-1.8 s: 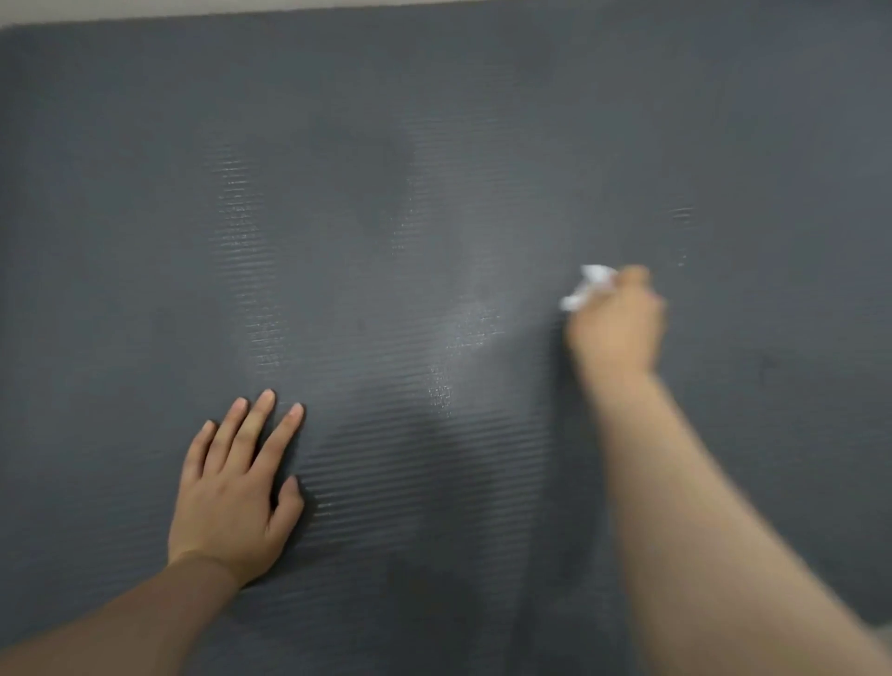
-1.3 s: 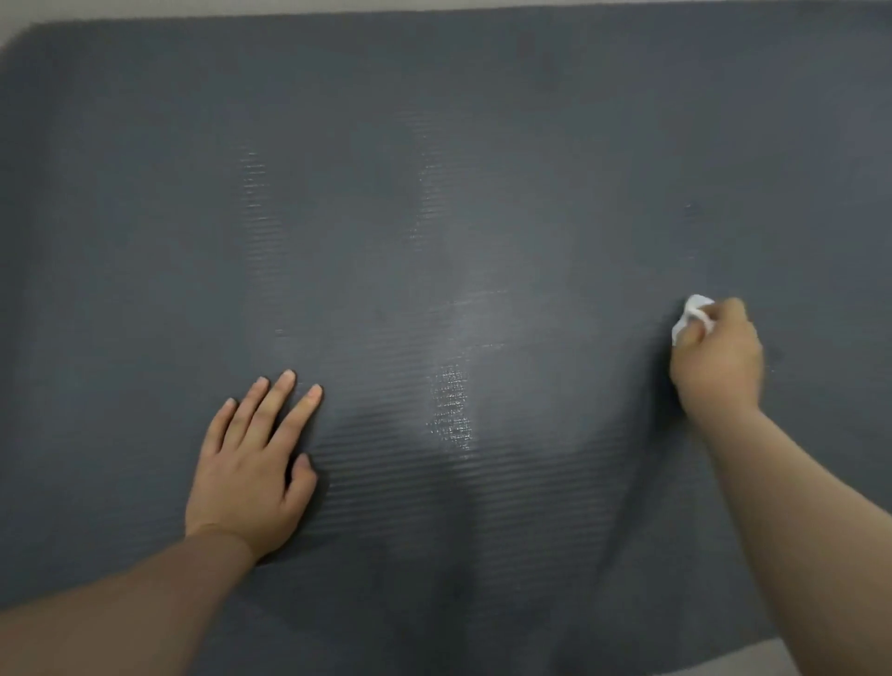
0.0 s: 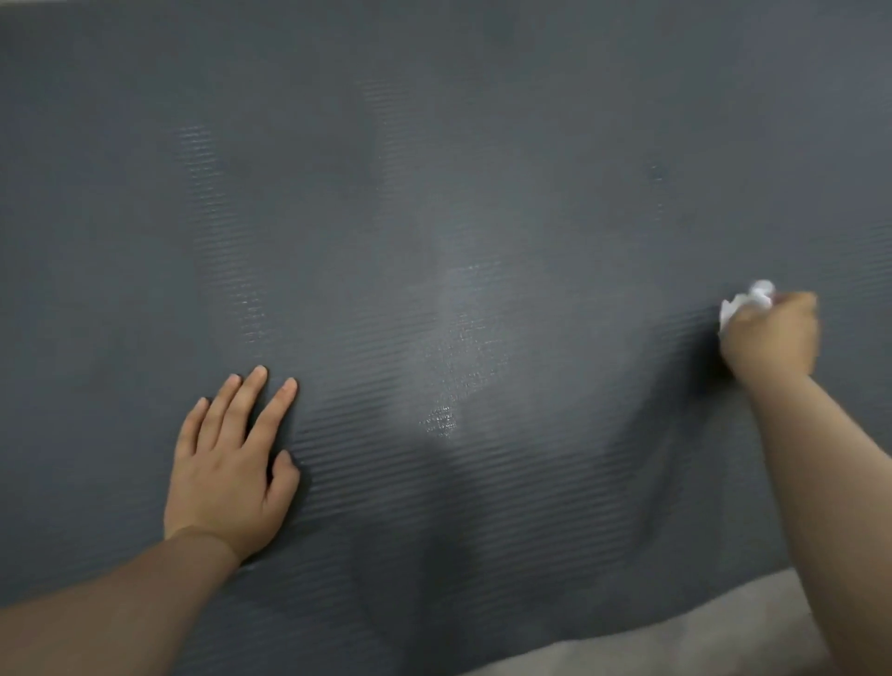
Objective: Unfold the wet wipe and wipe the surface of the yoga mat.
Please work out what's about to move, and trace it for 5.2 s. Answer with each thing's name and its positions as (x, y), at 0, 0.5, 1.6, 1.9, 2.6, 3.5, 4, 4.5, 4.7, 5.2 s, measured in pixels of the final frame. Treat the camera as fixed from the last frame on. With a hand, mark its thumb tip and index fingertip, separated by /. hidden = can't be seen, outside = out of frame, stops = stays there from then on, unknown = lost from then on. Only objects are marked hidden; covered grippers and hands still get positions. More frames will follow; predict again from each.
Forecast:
crumpled white wet wipe: (747, 301) (525, 355) (343, 531) (744, 394) (816, 474) (572, 490) (802, 545) (511, 577) (816, 567) (552, 613)
right hand: (738, 292)/(747, 301) (530, 369)/(516, 353) (384, 537)/(349, 514) (750, 404)/(755, 398) (813, 468)/(826, 479) (577, 515)/(569, 490) (807, 558)/(805, 555) (527, 606)/(513, 572) (809, 595)/(829, 577) (558, 642)/(551, 602)

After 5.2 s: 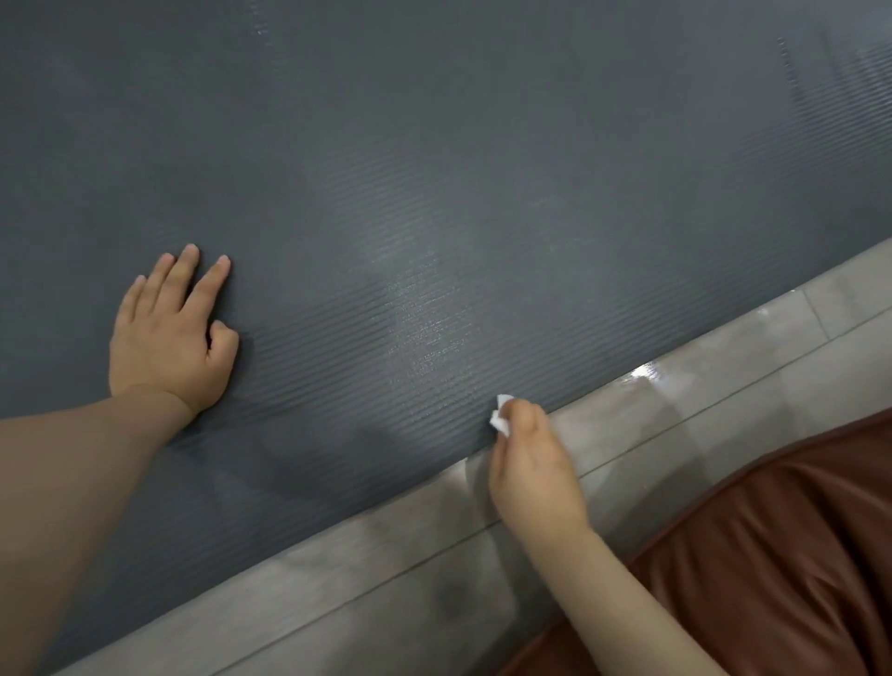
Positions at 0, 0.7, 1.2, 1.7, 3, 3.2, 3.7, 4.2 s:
crumpled white wet wipe: (500, 415) (371, 468) (406, 409) (331, 193) (405, 166) (574, 341) (472, 171) (399, 106)
right hand: (508, 434)/(499, 409) (399, 465)/(391, 466) (413, 382)/(408, 384) (362, 196)/(339, 193) (408, 174)/(410, 167) (566, 345)/(571, 341) (470, 179)/(468, 165) (402, 110)/(408, 108)

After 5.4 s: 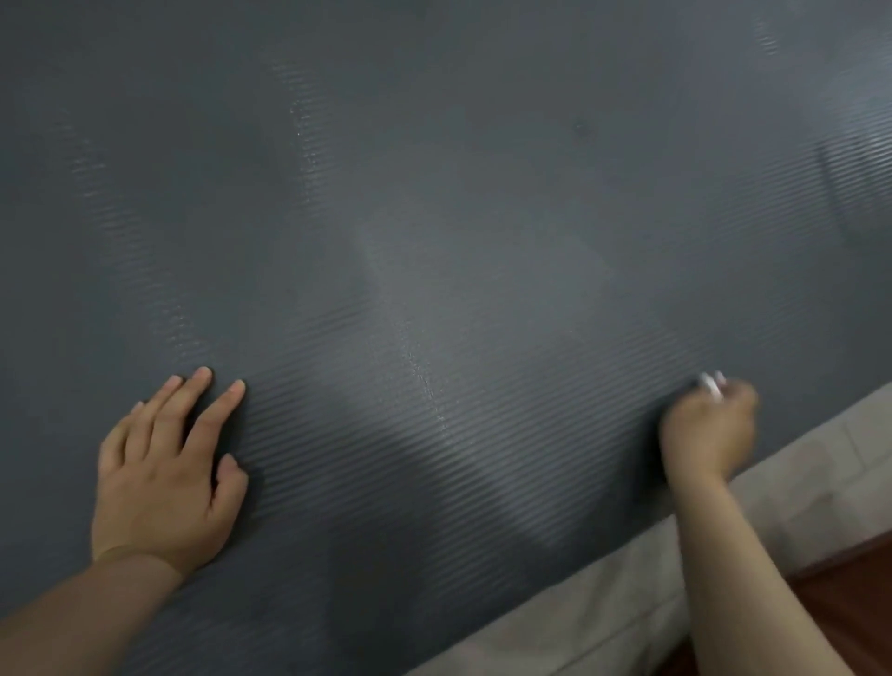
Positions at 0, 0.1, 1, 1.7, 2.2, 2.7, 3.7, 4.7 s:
crumpled white wet wipe: (712, 385) (617, 258) (719, 350) (356, 242) (224, 318) (519, 122) (390, 177) (385, 166)
left hand: (229, 452)/(226, 388) (228, 452)/(227, 388) (232, 456)/(235, 389) (229, 457)/(226, 395) (228, 465)/(228, 402) (219, 456)/(226, 392) (205, 459)/(211, 393) (273, 253)/(222, 216)
right hand: (707, 391)/(716, 387) (615, 264)/(621, 260) (724, 338)/(722, 348) (381, 256)/(361, 243) (252, 304)/(236, 296) (527, 118)/(535, 126) (395, 183)/(386, 176) (391, 174)/(381, 165)

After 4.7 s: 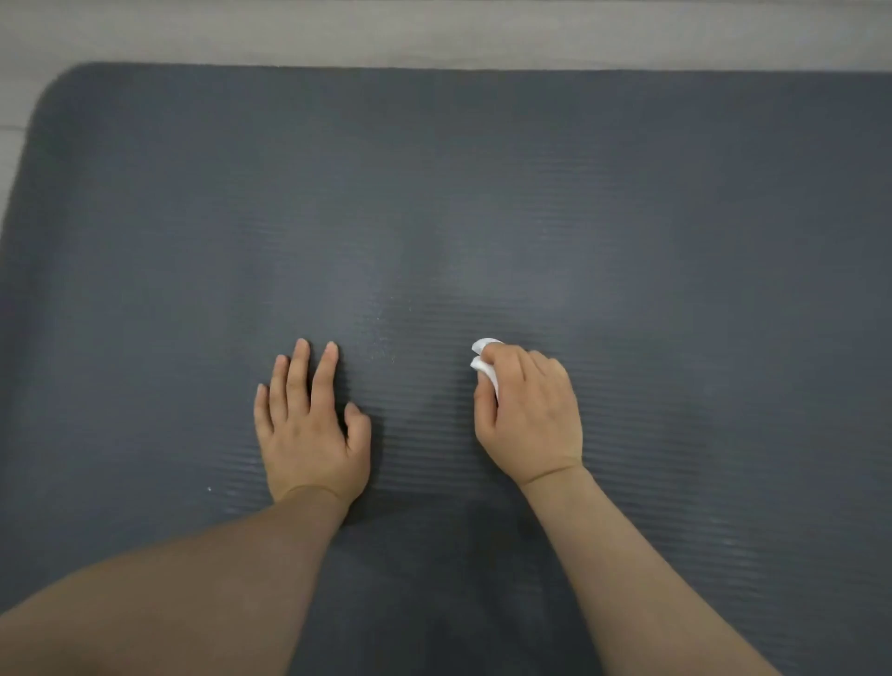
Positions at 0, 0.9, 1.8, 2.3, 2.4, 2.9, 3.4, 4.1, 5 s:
crumpled white wet wipe: (485, 362) (504, 299) (418, 260) (397, 207) (329, 247) (560, 160) (830, 164) (821, 167) (753, 101)
right hand: (486, 375)/(482, 358) (502, 310)/(498, 300) (440, 275)/(427, 257) (414, 207)/(416, 192) (346, 259)/(341, 246) (565, 155)/(576, 155) (835, 162)/(864, 176) (819, 167)/(844, 184) (749, 110)/(774, 115)

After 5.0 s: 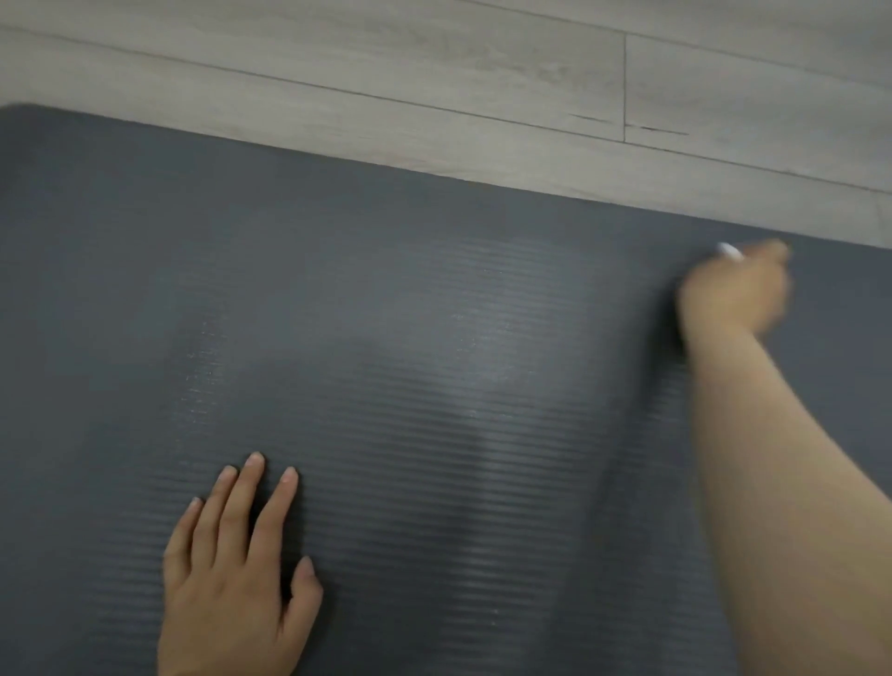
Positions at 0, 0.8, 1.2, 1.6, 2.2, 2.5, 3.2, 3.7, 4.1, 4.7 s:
crumpled white wet wipe: (730, 252) (739, 225) (407, 164) (735, 226) (360, 312) (410, 254) (389, 505) (495, 259) (546, 226) (611, 222)
right hand: (729, 261)/(748, 266) (739, 238)/(760, 235) (417, 170)/(421, 161) (746, 222)/(759, 231) (383, 320)/(369, 311) (426, 261)/(419, 255) (421, 518)/(392, 520) (517, 266)/(513, 257) (558, 236)/(552, 224) (626, 221)/(615, 209)

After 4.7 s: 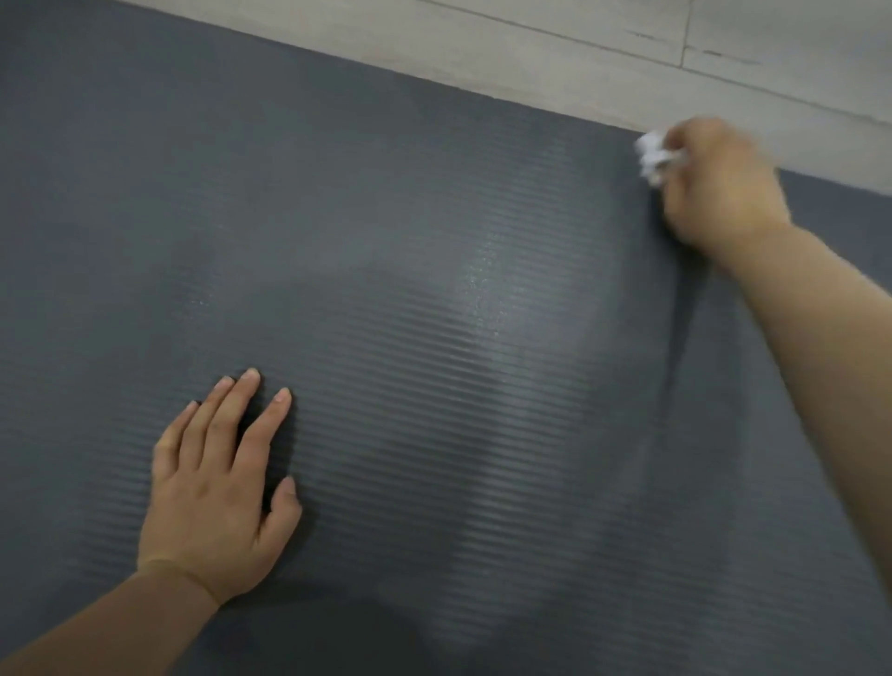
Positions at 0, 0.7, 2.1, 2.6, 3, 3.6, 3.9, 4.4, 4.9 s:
crumpled white wet wipe: (654, 156) (702, 148) (643, 558) (558, 584) (556, 577) (554, 583) (553, 605) outside outside
left hand: (290, 474)/(275, 393) (290, 475)/(276, 394) (287, 472)/(277, 389) (281, 466)/(281, 383) (269, 625)/(258, 528) outside/(217, 674) outside/(218, 675) outside/(220, 672) outside/(2, 659)
right hand: (672, 155)/(660, 141) (711, 164)/(714, 159) (653, 575)/(647, 553) (568, 611)/(567, 580) (568, 602)/(571, 572) (566, 602)/(574, 577) (568, 625)/(578, 592) outside outside

